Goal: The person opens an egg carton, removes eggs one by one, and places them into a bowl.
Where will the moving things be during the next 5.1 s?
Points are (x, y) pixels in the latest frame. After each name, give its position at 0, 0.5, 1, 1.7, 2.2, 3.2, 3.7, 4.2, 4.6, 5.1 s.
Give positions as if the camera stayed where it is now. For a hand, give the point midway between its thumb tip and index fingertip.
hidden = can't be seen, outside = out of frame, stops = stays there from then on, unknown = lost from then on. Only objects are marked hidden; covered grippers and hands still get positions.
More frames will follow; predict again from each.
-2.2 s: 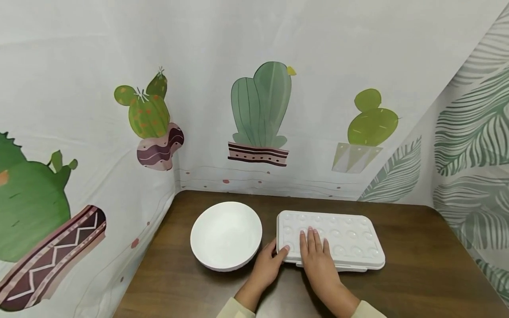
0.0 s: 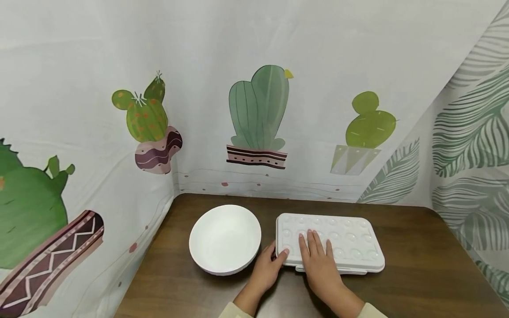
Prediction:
right hand: (299, 251) (302, 253) (311, 254) (320, 255) (330, 252) stops

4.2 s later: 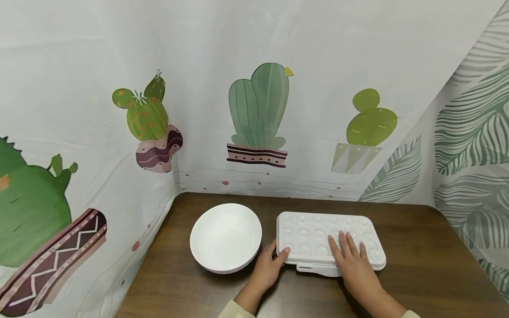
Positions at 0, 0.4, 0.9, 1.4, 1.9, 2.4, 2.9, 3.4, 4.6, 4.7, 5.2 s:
right hand: (331, 249) (332, 250) (333, 251) (332, 249) (333, 250) (334, 252) (340, 251) (357, 243) (376, 231) (377, 230) (380, 223)

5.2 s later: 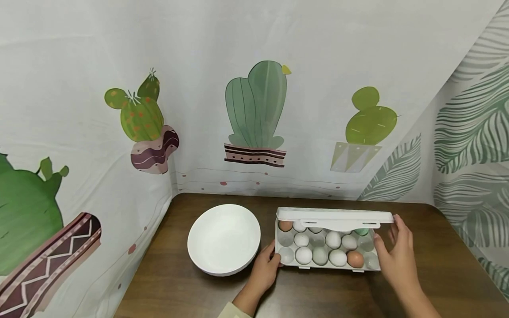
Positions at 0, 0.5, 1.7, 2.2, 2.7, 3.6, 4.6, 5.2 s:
white plastic egg carton: (330, 238) (330, 235) (329, 230) (329, 229) (328, 227) (327, 224) stops
right hand: (380, 223) (381, 215) (372, 208) (369, 210) (365, 213) (360, 217) stops

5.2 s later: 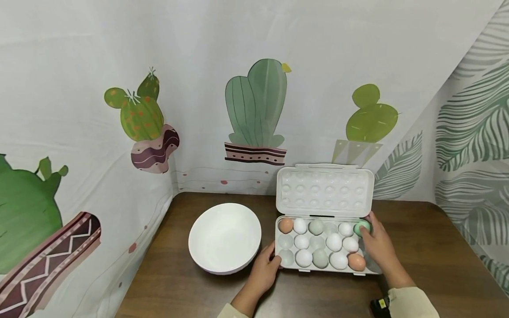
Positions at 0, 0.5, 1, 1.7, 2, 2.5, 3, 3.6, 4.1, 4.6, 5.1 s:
pale grey-green egg: (321, 259) (321, 259) (321, 259) (321, 259) (321, 259) (321, 259) (321, 259) (320, 259) (321, 258) (317, 244) (303, 241)
left hand: (274, 246) (274, 246) (274, 246) (272, 243) (273, 242) (275, 241) (278, 242) (279, 242) (279, 241) (281, 239) (286, 237)
right hand: (360, 216) (359, 217) (360, 214) (341, 215) (332, 222) (320, 239) (315, 254) (311, 254) (312, 253) (311, 242) (299, 239)

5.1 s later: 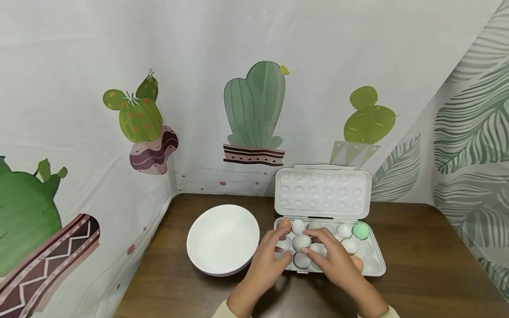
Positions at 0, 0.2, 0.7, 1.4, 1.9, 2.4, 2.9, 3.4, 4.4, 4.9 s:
pale grey-green egg: (301, 243) (297, 241) (287, 238) (284, 236) (280, 235) (268, 229) (257, 225) (248, 225) (243, 233) (243, 236)
left hand: (284, 238) (285, 238) (285, 236) (281, 234) (278, 234) (265, 228) (253, 224) (245, 224) (236, 233) (236, 237)
right hand: (297, 241) (294, 239) (284, 235) (281, 234) (281, 232) (288, 230) (288, 233) (289, 235) (289, 238) (289, 239)

